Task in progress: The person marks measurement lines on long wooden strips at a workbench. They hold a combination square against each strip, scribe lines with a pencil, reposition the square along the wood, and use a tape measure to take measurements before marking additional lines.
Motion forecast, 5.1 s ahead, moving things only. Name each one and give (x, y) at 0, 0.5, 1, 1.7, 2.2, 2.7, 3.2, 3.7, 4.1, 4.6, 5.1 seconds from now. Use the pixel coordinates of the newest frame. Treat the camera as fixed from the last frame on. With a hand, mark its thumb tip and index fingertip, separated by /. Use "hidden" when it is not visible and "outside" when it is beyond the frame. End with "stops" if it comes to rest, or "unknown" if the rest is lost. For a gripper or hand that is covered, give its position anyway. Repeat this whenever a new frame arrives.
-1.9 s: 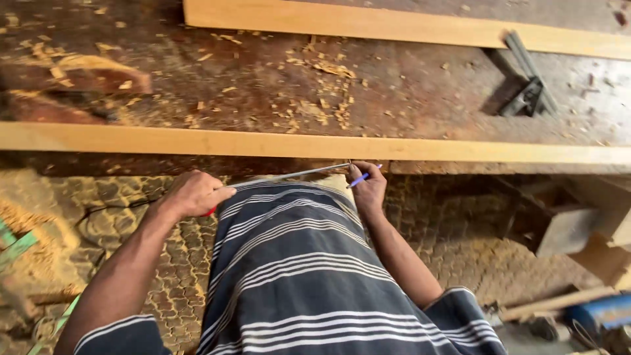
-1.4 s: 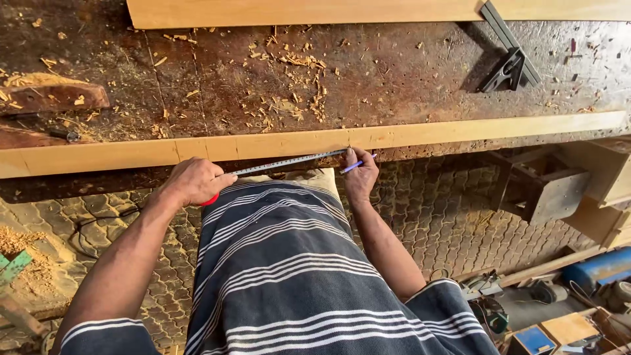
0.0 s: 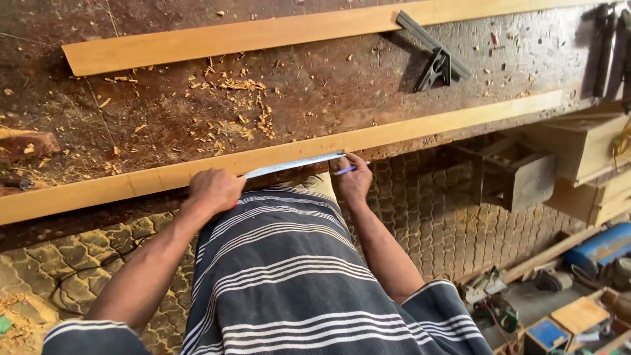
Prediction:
red tape measure: (223, 193) (299, 171) (305, 178) (308, 172) (297, 176) (298, 175) (298, 176) (298, 177) (318, 170) (366, 168) (374, 161)
blue pencil: (352, 169) (411, 141) (413, 141) (418, 142) (438, 148) (435, 145) (435, 143) (436, 143) (426, 135) (450, 137) (454, 133)
left hand: (242, 184)/(230, 192) (311, 157)/(301, 165) (314, 154)/(299, 167) (314, 148)/(300, 163) (309, 151)/(292, 162) (311, 151)/(296, 163) (310, 151)/(295, 163) (309, 153)/(293, 164) (313, 153)/(296, 164) (360, 149)/(345, 163) (375, 145)/(361, 157)
right hand: (340, 157)/(341, 154) (400, 130)/(402, 130) (402, 131)/(403, 132) (408, 131)/(407, 132) (429, 135)/(428, 127) (422, 131)/(425, 128) (422, 129)/(426, 125) (423, 130)/(427, 126) (415, 133)/(422, 119) (438, 130)/(443, 124) (441, 130)/(447, 121)

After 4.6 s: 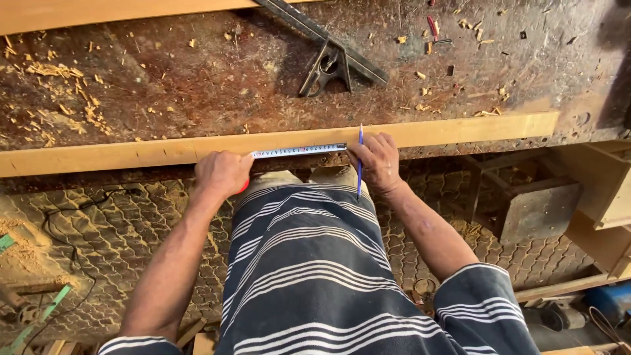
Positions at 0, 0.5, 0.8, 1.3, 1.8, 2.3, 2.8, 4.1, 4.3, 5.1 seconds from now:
red tape measure: (241, 183) (254, 176) (260, 175) (272, 172) (278, 172) stops
blue pencil: (360, 164) (370, 159) (371, 160) (370, 159) (373, 159) (374, 159) (399, 173) (391, 174) (396, 162) (373, 158)
left hand: (249, 157)/(236, 169) (268, 156)/(253, 166) (273, 155)/(257, 171) (288, 153)/(271, 167) (293, 152)/(275, 167) (291, 151)/(274, 161) stops
right hand: (347, 152)/(351, 146) (356, 152)/(361, 142) (357, 153)/(362, 144) (358, 152)/(362, 143) (360, 152)/(364, 143) (359, 153)/(364, 143) (382, 162)/(387, 145) (374, 155)/(375, 154) (375, 146)/(378, 143) (351, 149)/(349, 146)

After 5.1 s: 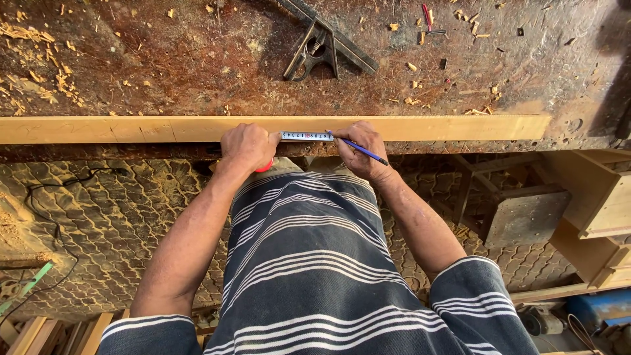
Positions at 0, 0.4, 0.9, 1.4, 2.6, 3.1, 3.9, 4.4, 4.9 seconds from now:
red tape measure: (263, 165) (263, 163) (216, 129) (184, 73) stops
blue pencil: (359, 149) (361, 146) (452, 160) (416, 169) (321, 162) (311, 151) (343, 169) (343, 162) (336, 156)
black combination square: (317, 37) (317, 37) (317, 37) (327, 34) (282, 154) (278, 153) (309, 151) stops
left hand: (281, 137)/(261, 146) (280, 136)/(262, 145) (236, 105)/(214, 122) (324, 69)/(311, 54) (258, 166)/(260, 158) (259, 165)/(261, 156) (288, 163)/(289, 157) (284, 162)/(285, 159) (283, 162)/(286, 158)
right hand: (337, 139)/(335, 136) (339, 139)/(337, 136) (441, 137)/(441, 132) (402, 154)/(401, 150) (307, 144)/(307, 138) (292, 133)/(292, 127) (333, 149)/(335, 144) (330, 144)/(332, 138) (326, 141)/(326, 136)

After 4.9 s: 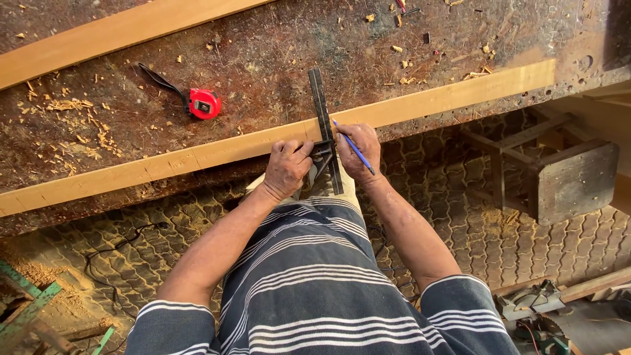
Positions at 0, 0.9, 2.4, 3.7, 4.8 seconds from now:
blue pencil: (354, 147) (383, 153) (395, 202) (584, 133) (585, 110)
black combination square: (323, 148) (348, 141) (353, 145) (529, 110) (535, 104)
left hand: (305, 166)/(308, 162) (330, 158)/(331, 153) (337, 163)/(336, 157) (501, 133)/(496, 132) (507, 125)/(503, 123)
right hand: (341, 135)/(340, 130) (372, 135)/(371, 130) (378, 194)/(376, 193) (568, 114)/(567, 110) (567, 92)/(570, 88)

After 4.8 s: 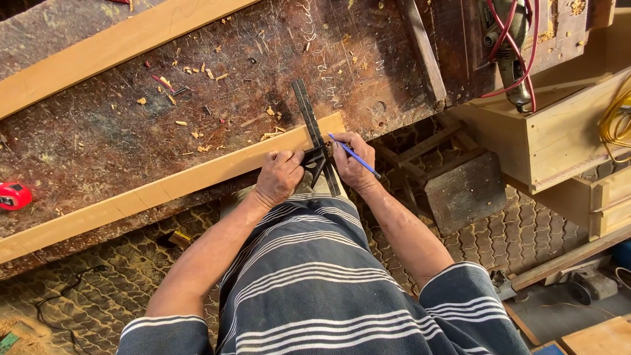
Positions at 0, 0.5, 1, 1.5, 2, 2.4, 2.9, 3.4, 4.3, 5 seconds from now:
red tape measure: (13, 196) (13, 196) (13, 196) (13, 196) (13, 196) (13, 196) outside (92, 199) (253, 213) (202, 205)
blue pencil: (355, 156) (356, 153) (346, 152) (353, 156) (356, 188) (300, 200) (250, 212) (245, 202) (280, 197) (317, 143)
black combination square: (317, 153) (316, 152) (314, 150) (316, 150) (233, 99) (210, 81) stops
left hand: (300, 172)/(299, 170) (301, 172)/(300, 169) (300, 170)/(298, 169) (301, 169)/(299, 168) (241, 124)/(230, 122) (139, 140)/(127, 151) (4, 183)/(1, 180) (94, 202)/(100, 194) (258, 229)/(249, 205) (220, 182)/(217, 189)
right hand: (336, 141)/(337, 137) (337, 140)/(338, 136) (328, 138)/(328, 132) (333, 146)/(333, 144) (337, 182)/(337, 177) (280, 192)/(281, 188) (235, 203)/(236, 195) (224, 199)/(222, 189) (266, 212)/(266, 202) (302, 136)/(305, 132)

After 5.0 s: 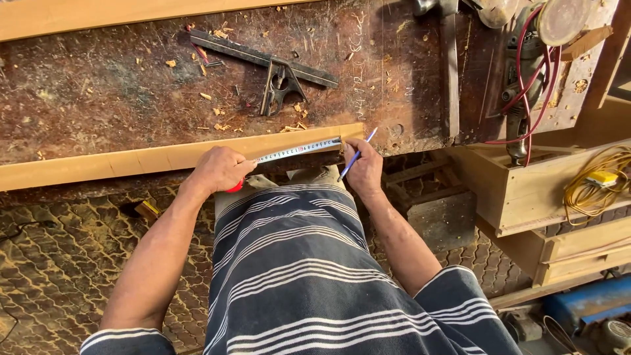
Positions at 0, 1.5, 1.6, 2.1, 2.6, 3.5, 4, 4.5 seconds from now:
red tape measure: (233, 183) (245, 181) (246, 181) (247, 179) stops
blue pencil: (358, 154) (356, 153) (357, 152) (385, 169) (329, 147) (323, 147) (325, 145) (350, 137)
left hand: (255, 166)/(247, 171) (261, 154)/(243, 167) (262, 153)/(244, 165) (262, 151)/(245, 162) (259, 151)/(243, 162) stops
right hand: (346, 144)/(349, 141) (344, 144)/(347, 146) (344, 144)/(348, 146) (368, 143)/(365, 129) (311, 144)/(305, 138) (304, 146)/(305, 144) (308, 143)/(308, 143) (329, 138)/(329, 135)

